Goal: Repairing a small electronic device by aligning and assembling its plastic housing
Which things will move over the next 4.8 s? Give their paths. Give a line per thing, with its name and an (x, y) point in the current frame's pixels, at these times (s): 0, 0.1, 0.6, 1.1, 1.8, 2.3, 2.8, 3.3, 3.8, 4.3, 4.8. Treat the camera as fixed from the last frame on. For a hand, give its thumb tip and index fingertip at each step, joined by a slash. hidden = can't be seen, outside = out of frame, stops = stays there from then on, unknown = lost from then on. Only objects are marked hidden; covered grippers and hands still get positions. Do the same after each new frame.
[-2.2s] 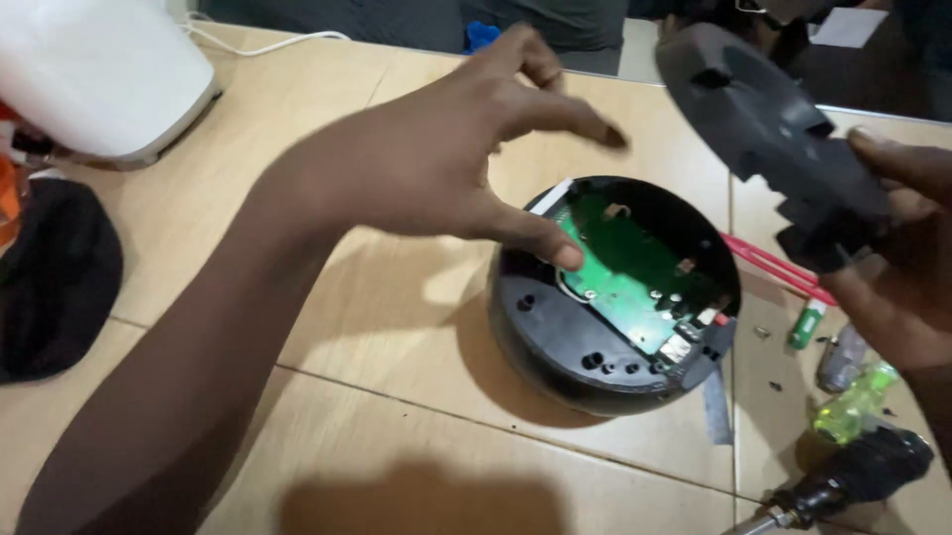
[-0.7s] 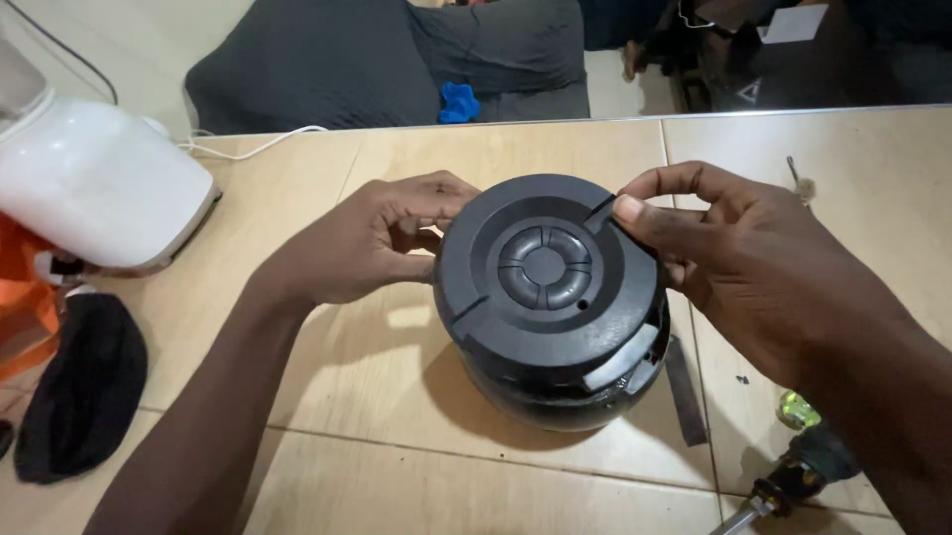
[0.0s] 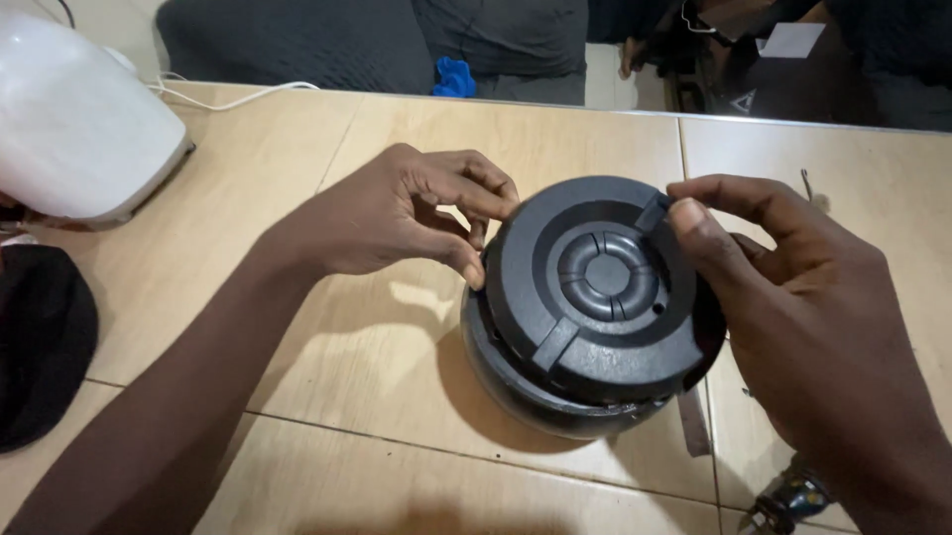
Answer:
round black speaker lid with buttons: (605, 279) (606, 277) (603, 276) (596, 277) (589, 283) (582, 293) (587, 292) (591, 286) (588, 287) (597, 281) (577, 290)
left hand: (481, 284)/(523, 220) (481, 284)/(523, 219) (480, 271)/(523, 220) (479, 265)/(516, 220) (476, 264)/(514, 214) (474, 264)/(512, 220) (474, 268)/(509, 220) (473, 272)/(505, 226) (480, 264)/(511, 217) stops
right hand: (680, 216)/(664, 203) (657, 254)/(659, 199) (600, 415)/(665, 181) (578, 410)/(679, 188) (557, 409)/(672, 189) (539, 444)/(668, 198) (554, 432)/(676, 201) (559, 421)/(675, 201) (551, 421)/(673, 201) (554, 421)/(691, 199) (543, 423)/(664, 212)

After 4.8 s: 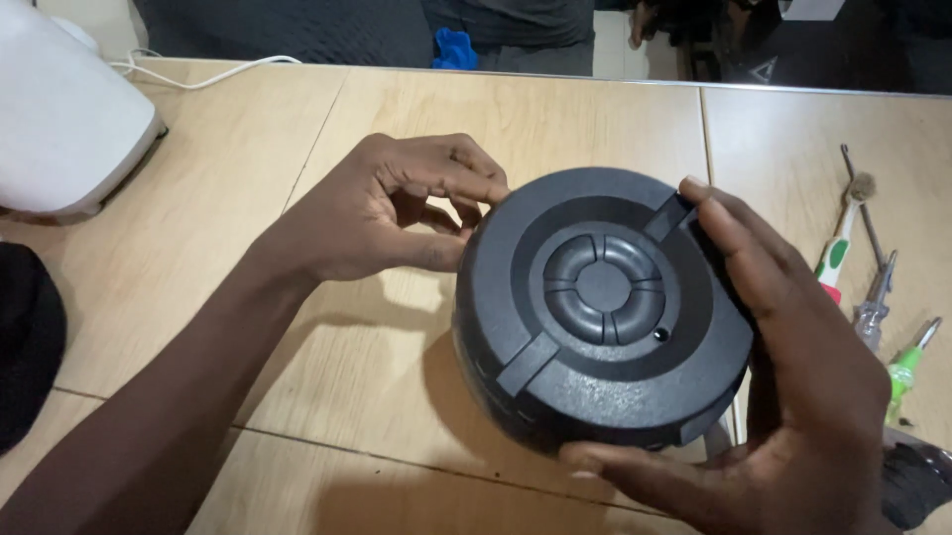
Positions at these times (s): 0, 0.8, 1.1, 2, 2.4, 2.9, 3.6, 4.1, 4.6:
round black speaker lid with buttons: (602, 296) (607, 288) (601, 288) (607, 286) (629, 282) (735, 241) (650, 306) (767, 250) (772, 246)
green circuit board: hidden hidden hidden hidden hidden (591, 304) (498, 248) (601, 300) (616, 300)
left hand: (483, 261)/(518, 202) (473, 267)/(511, 199) (464, 261)/(517, 195) (468, 264)/(510, 207) (470, 264)/(533, 196) (489, 270)/(552, 205) (487, 234)/(546, 204) (488, 254)/(559, 199) (659, 339)/(672, 304)
right hand: (561, 454)/(715, 199) (562, 442)/(710, 200) (560, 445)/(701, 196) (578, 422)/(686, 191) (588, 443)/(740, 188) (795, 365)/(791, 199) (614, 477)/(768, 211) (842, 378)/(797, 221) (852, 359)/(816, 213)

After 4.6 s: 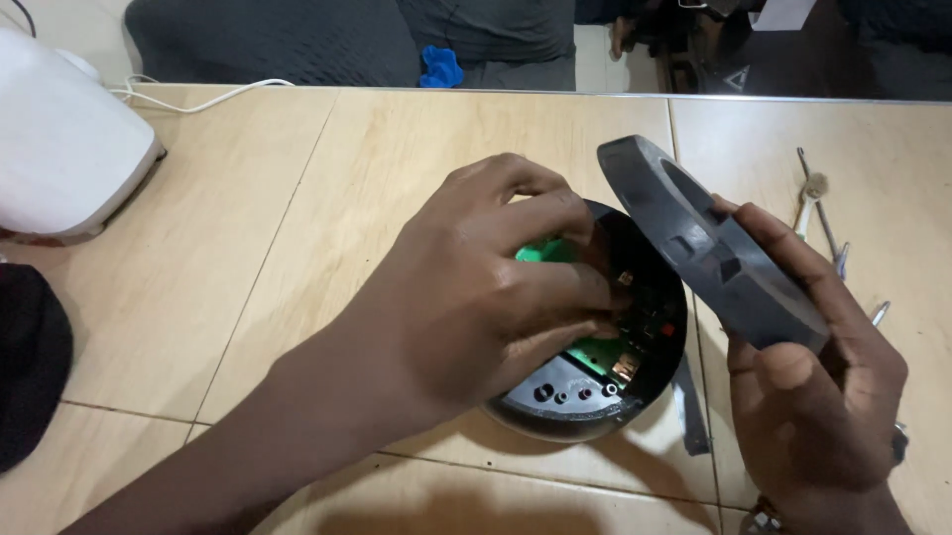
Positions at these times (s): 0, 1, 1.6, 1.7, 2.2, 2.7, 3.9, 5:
round black speaker lid with buttons: (711, 245) (711, 270) (701, 273) (700, 271) (691, 278) (619, 287) (597, 285) (595, 299)
green circuit board: (573, 297) (562, 302) (554, 301) (548, 292) (551, 293) (472, 266) hidden hidden
left hand: (614, 332)/(622, 299) (461, 302)/(532, 208) (462, 255)/(510, 210) (463, 239)/(512, 200) (465, 230)/(510, 190) (470, 236)/(510, 199) stops
right hand: (773, 341)/(751, 214) (784, 379)/(746, 228) (779, 366)/(731, 243) (775, 374)/(731, 242) (730, 420)/(754, 224) (598, 433)/(721, 212) (558, 444)/(708, 194) (572, 466)/(693, 205)

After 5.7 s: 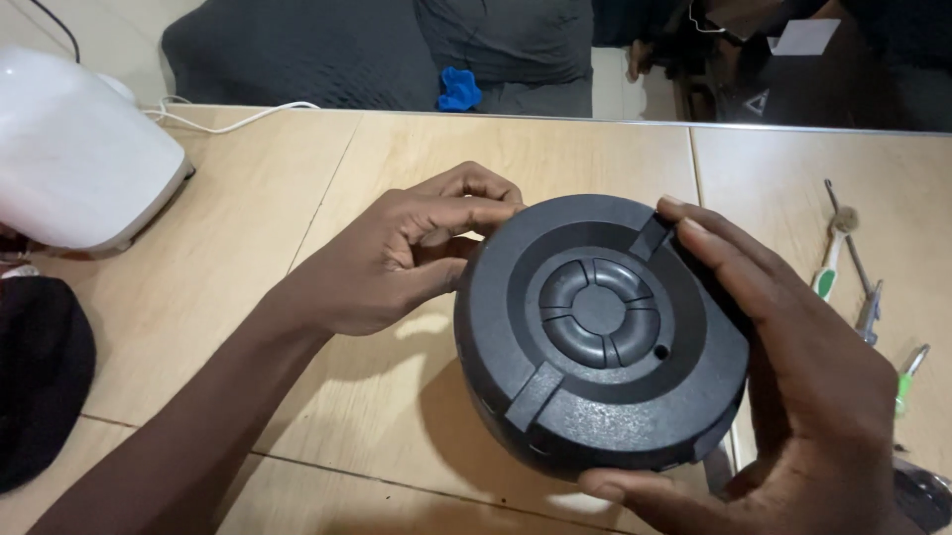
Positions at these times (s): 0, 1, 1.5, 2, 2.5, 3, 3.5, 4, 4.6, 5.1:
round black speaker lid with buttons: (599, 324) (608, 311) (613, 320) (626, 320) (655, 319) (676, 327) (672, 336) (691, 340) hidden hidden
black spherical speaker body: (562, 437) (562, 437) (562, 437) (562, 437) (562, 437) (562, 437) (596, 428) (611, 431) (595, 416) (638, 422)
left hand: (489, 264)/(541, 223) (492, 275)/(538, 236) (499, 270)/(537, 237) (503, 268)/(545, 230) (513, 266)/(540, 236) (510, 262)/(542, 225) (525, 290)/(541, 219) (567, 307)/(571, 228) (557, 278)/(583, 209) (506, 310)/(523, 215)
right hand: (582, 474)/(695, 218) (593, 463)/(705, 212) (580, 470)/(714, 228) (583, 475)/(724, 236) (608, 466)/(739, 231) (623, 477)/(805, 216) (622, 503)/(762, 243) (748, 462)/(762, 277) unknown

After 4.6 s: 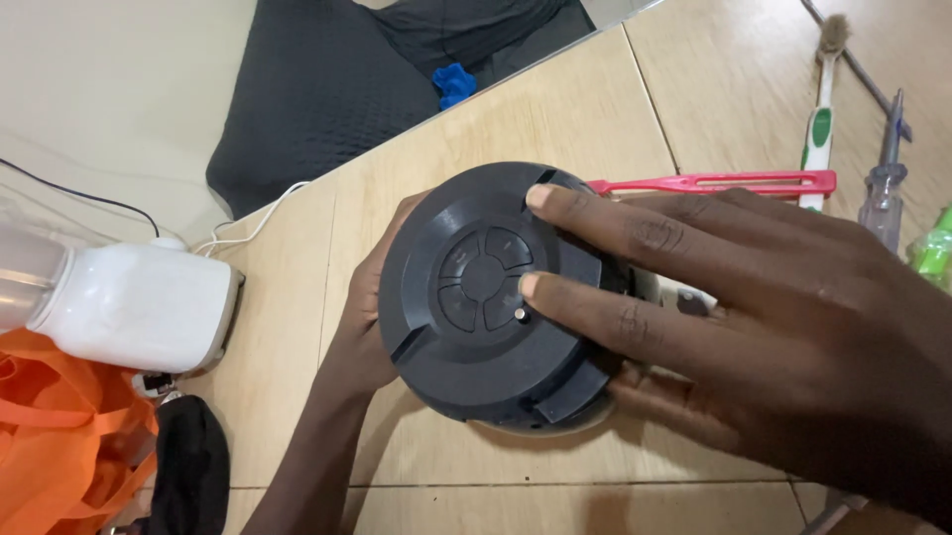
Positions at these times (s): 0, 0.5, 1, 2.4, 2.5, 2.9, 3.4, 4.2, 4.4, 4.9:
round black speaker lid with buttons: hidden hidden (507, 288) (517, 302) (506, 301) (468, 296) (466, 279) (474, 278) (475, 274) (470, 263)
black spherical speaker body: (550, 379) (533, 385) (562, 368) (583, 377) (575, 376) (518, 378) (516, 358) (534, 349) (534, 348) (519, 335)
left hand: (445, 273)/(461, 194) (367, 332)/(365, 241) (523, 415)/(489, 299) (551, 418)/(523, 348) (526, 413)/(509, 341) (472, 405)/(465, 337) (488, 386)/(478, 335) (473, 374)/(456, 294) (484, 370)/(449, 298) (490, 359)/(428, 301)

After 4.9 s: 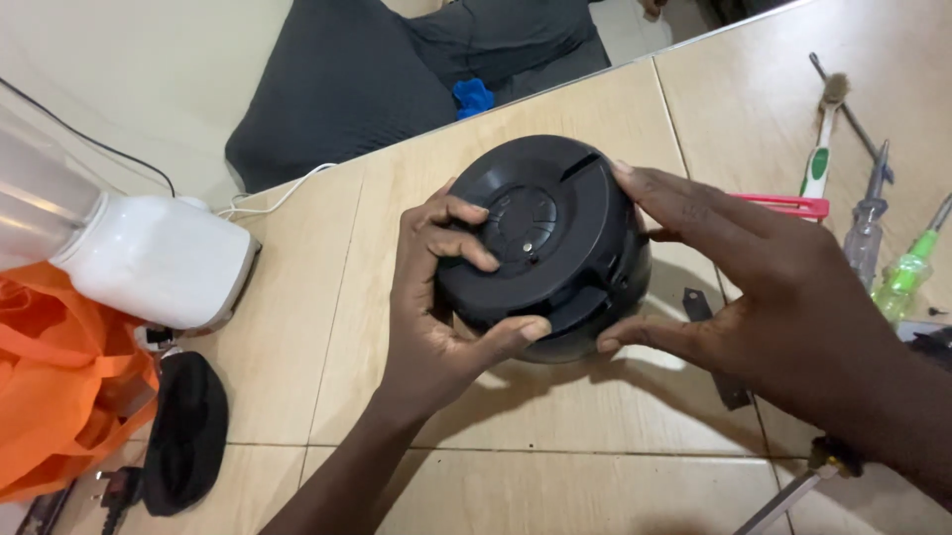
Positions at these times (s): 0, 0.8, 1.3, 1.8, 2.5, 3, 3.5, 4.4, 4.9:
round black speaker lid with buttons: (530, 238) (540, 239) (538, 233) (533, 231) (523, 229) (515, 232) (534, 241) (527, 241) (491, 213)
black spherical speaker body: (564, 306) (565, 311) (556, 303) (554, 303) (543, 301) (536, 306) (555, 319) (547, 323) (522, 309)
left hand: (541, 320)/(491, 264) (581, 389)/(507, 265) (574, 374)/(482, 237) (572, 372)/(464, 234) (472, 296)/(438, 185) (468, 298)/(431, 189) (456, 266)/(445, 200) (525, 388)/(435, 210) (429, 338)/(427, 191)
right hand: (616, 357)/(623, 180) (622, 360)/(598, 207) (623, 351)/(588, 198) (617, 345)/(582, 211) (608, 227)/(605, 172) (585, 224)/(569, 131) (600, 199)/(574, 148) (643, 387)/(588, 141) (592, 390)/(558, 135)

